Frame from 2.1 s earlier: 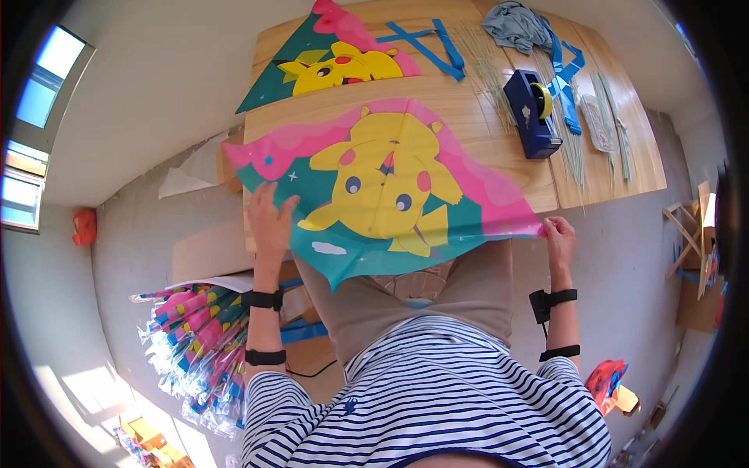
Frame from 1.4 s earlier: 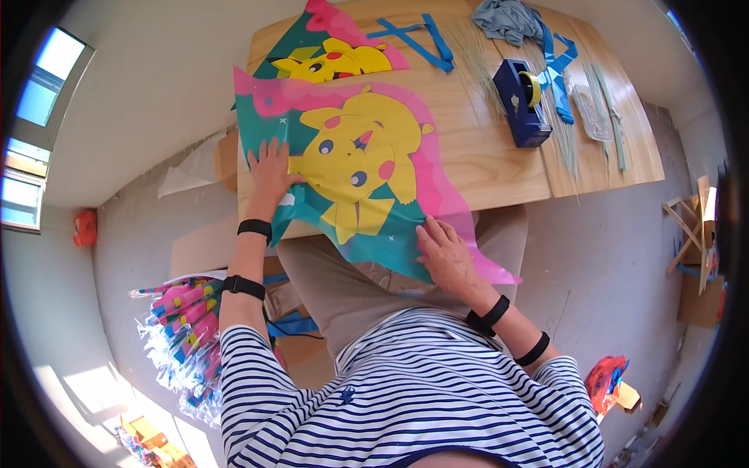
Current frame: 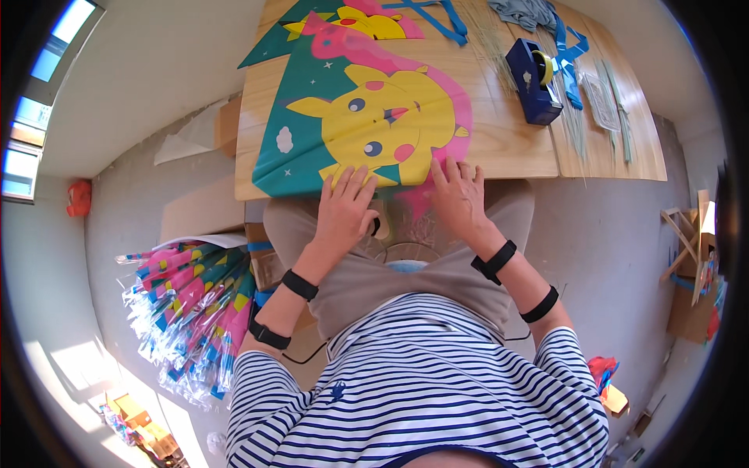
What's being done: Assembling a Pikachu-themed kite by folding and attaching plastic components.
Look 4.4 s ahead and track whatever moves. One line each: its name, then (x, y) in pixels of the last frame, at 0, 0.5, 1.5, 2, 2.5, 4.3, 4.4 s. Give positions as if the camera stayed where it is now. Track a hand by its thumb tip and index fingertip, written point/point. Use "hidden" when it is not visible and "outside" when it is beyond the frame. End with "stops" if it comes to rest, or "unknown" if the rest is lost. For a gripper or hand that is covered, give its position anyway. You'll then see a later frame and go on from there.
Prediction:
left hand: (373, 212)/(370, 178) (383, 206)/(370, 169) (341, 204)/(329, 168) (271, 198)/(251, 178) (338, 159)/(333, 133) (307, 195)/(304, 173) (298, 195)/(294, 174)
right hand: (428, 203)/(437, 166) (421, 191)/(434, 153) (383, 214)/(390, 165) stops

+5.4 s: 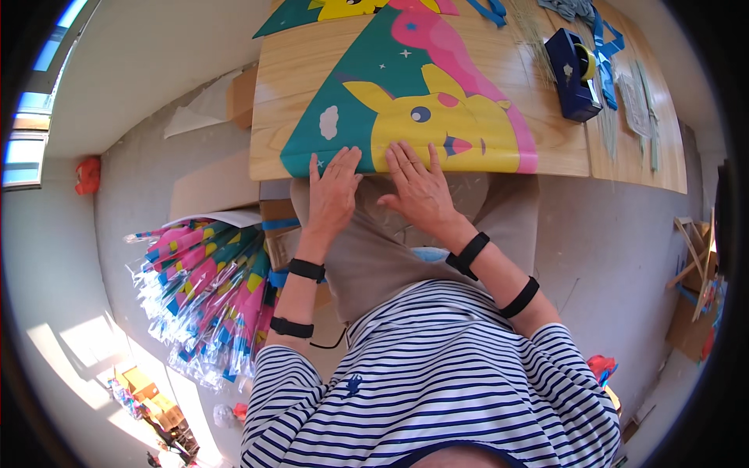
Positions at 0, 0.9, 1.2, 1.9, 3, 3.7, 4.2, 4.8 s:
left hand: (356, 177)/(358, 152) (295, 171)/(291, 151) (279, 160)/(275, 144) (309, 173)/(309, 160) (330, 168)/(331, 157) (345, 167)/(346, 157) (350, 173)/(349, 162) (352, 175)/(352, 164)
right hand: (381, 201)/(391, 150) (497, 174)/(526, 146) (547, 156)/(560, 150) (590, 144)/(590, 143) (599, 142)/(596, 140) (599, 145)/(599, 144) (591, 151)/(591, 152) (593, 179)/(589, 176)

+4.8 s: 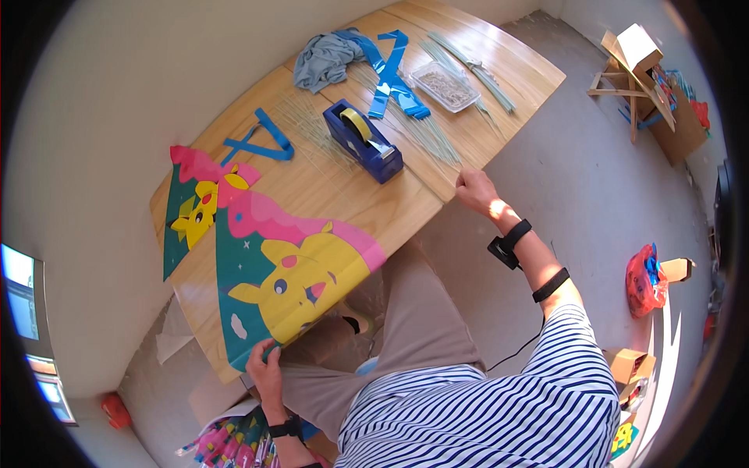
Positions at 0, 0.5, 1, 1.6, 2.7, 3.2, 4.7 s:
Pikachu kite sheet: (281, 278) (281, 278) (282, 260) stops
thin white kite rod: (419, 132) (402, 116) (299, 204) (288, 258) (298, 305) (304, 298) (313, 290)
thin white kite rod: hidden hidden (447, 161) (447, 161) (447, 161) (447, 161) (470, 177)
left hand: (276, 351)/(271, 343) (278, 349)/(273, 341) (287, 272)/(285, 256) (269, 256)/(273, 254) (248, 295)/(251, 297) (253, 289)/(256, 290) (267, 279)/(269, 280)
right hand: (463, 188)/(460, 187) (456, 170)/(449, 166) (435, 247)/(430, 245) (410, 266)/(403, 267) (378, 119)/(377, 120) (427, 100)/(423, 98) (445, 157)/(448, 156)

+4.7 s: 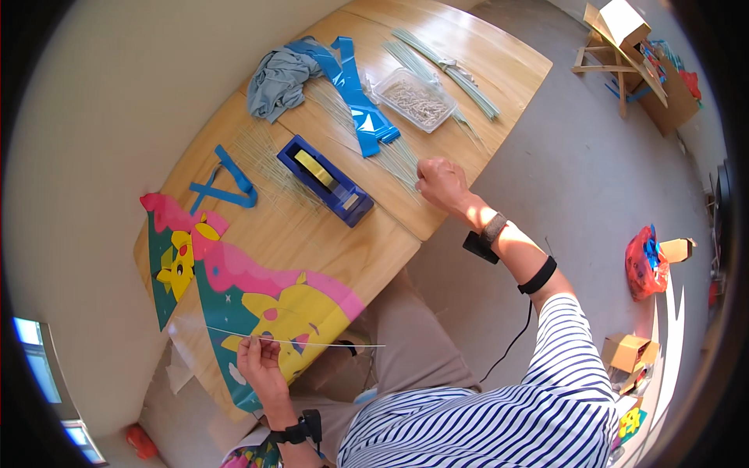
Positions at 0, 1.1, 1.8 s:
thin white kite rod: (451, 204) (550, 101) (535, 93)
right hand: (422, 180)/(425, 179) (505, 106)/(497, 103) (481, 103)/(478, 105)

